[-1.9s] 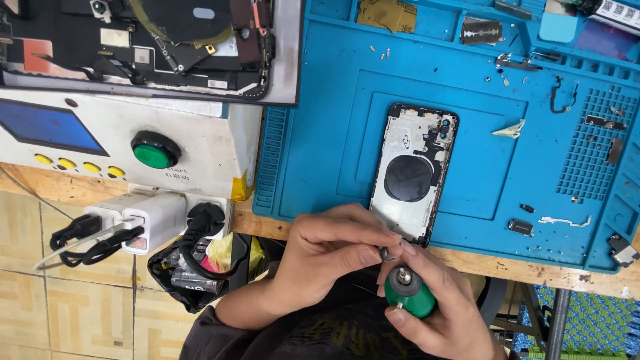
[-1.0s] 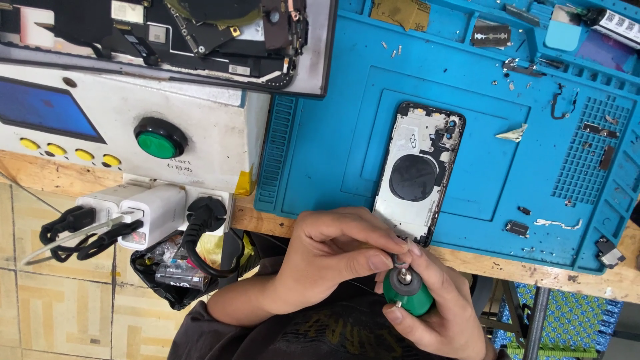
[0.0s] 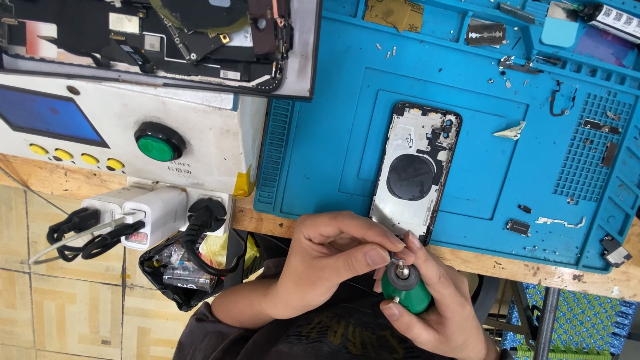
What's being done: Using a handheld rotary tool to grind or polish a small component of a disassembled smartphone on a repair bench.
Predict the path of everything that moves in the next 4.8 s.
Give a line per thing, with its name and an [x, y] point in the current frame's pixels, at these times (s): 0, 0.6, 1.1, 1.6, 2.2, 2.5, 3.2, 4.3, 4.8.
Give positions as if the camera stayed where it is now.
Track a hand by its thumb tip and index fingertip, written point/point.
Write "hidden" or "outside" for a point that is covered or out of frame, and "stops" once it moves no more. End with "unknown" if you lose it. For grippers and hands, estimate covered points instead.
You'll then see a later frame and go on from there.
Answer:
small metal phone component: [394, 257] [393, 257] [394, 256] [396, 256] [395, 255] [397, 255] [396, 254] [383, 254] [377, 241]
left hand: [381, 254]/[395, 242] [381, 254]/[395, 240] [381, 251]/[399, 241] [383, 249]/[398, 238] [382, 245]/[402, 237] [384, 243]/[405, 235] [382, 243]/[403, 235] [370, 247]/[379, 242] [364, 239]/[376, 229]
right hand: [386, 302]/[408, 235] [387, 302]/[416, 233] [387, 302]/[416, 233] [388, 303]/[420, 232] [387, 301]/[421, 230] [388, 300]/[423, 230] [387, 299]/[421, 230] [387, 306]/[414, 239] [388, 300]/[411, 227]

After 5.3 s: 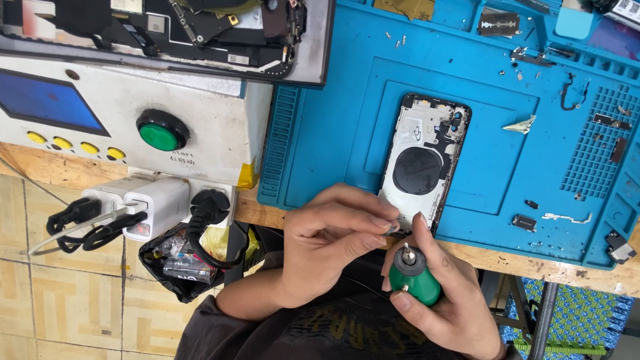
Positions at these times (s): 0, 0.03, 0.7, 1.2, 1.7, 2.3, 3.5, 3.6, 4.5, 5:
small metal phone component: [393, 228] [393, 228] [382, 234] [382, 236] [383, 237] [384, 237] [385, 238] [385, 237] [387, 236] [389, 231]
left hand: [378, 240]/[381, 228] [379, 241]/[381, 229] [372, 246]/[368, 234] [371, 248]/[371, 234] [373, 248]/[370, 235] [373, 248]/[369, 236] [374, 246]/[373, 234] stops

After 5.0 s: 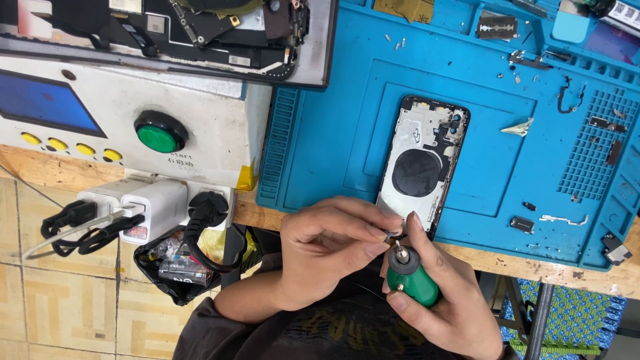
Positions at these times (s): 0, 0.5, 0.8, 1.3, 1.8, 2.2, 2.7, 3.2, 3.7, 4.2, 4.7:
small metal phone component: [392, 235] [387, 240] [386, 241] [383, 242] [382, 243] [381, 246] [382, 248] [388, 244] [389, 245] [387, 241] [383, 235]
left hand: [379, 249]/[378, 237] [382, 251]/[375, 246] [380, 251]/[374, 246] [381, 256]/[378, 252] [382, 256]/[377, 254] [384, 261]/[378, 257] [383, 263]/[377, 262] [383, 258]/[375, 248] [382, 257]/[374, 247] [383, 253]/[373, 235] [374, 243]/[367, 229]

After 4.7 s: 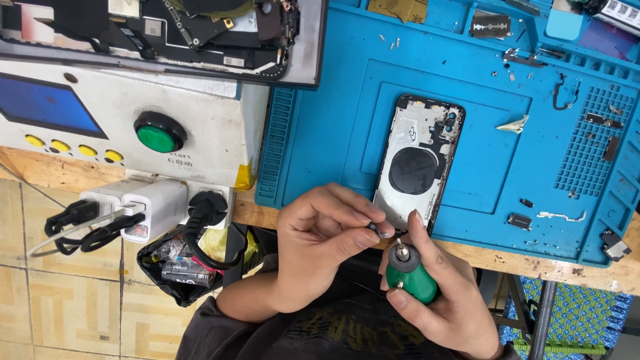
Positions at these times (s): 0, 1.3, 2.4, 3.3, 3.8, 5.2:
left hand: [368, 237]/[361, 224] [374, 238]/[360, 235] [368, 246]/[358, 242] [370, 244]/[359, 243] [372, 247]/[362, 246] [369, 242]/[366, 228]
right hand: [391, 290]/[414, 214] [387, 287]/[403, 209] stops

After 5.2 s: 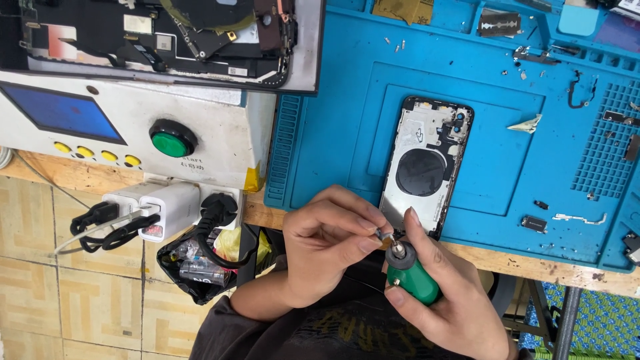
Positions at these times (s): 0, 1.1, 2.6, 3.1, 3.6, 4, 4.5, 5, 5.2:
small metal phone component: [383, 234] [378, 218] [383, 243] stops
left hand: [373, 242]/[369, 229] [367, 217]/[372, 210] [374, 238]/[374, 232] [374, 242]/[374, 233] [374, 241]/[374, 234] [374, 240]/[377, 232] stops

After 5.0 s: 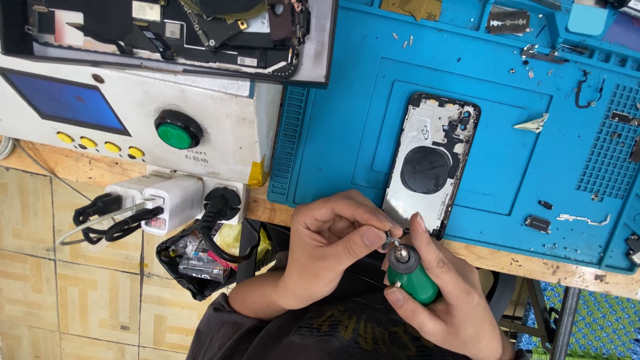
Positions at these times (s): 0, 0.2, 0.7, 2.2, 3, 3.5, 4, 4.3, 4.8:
left hand: [377, 234]/[382, 227] [379, 235]/[382, 225] [375, 236]/[378, 226] [380, 246]/[373, 231] [379, 246]/[374, 231] [380, 242]/[375, 232] stops

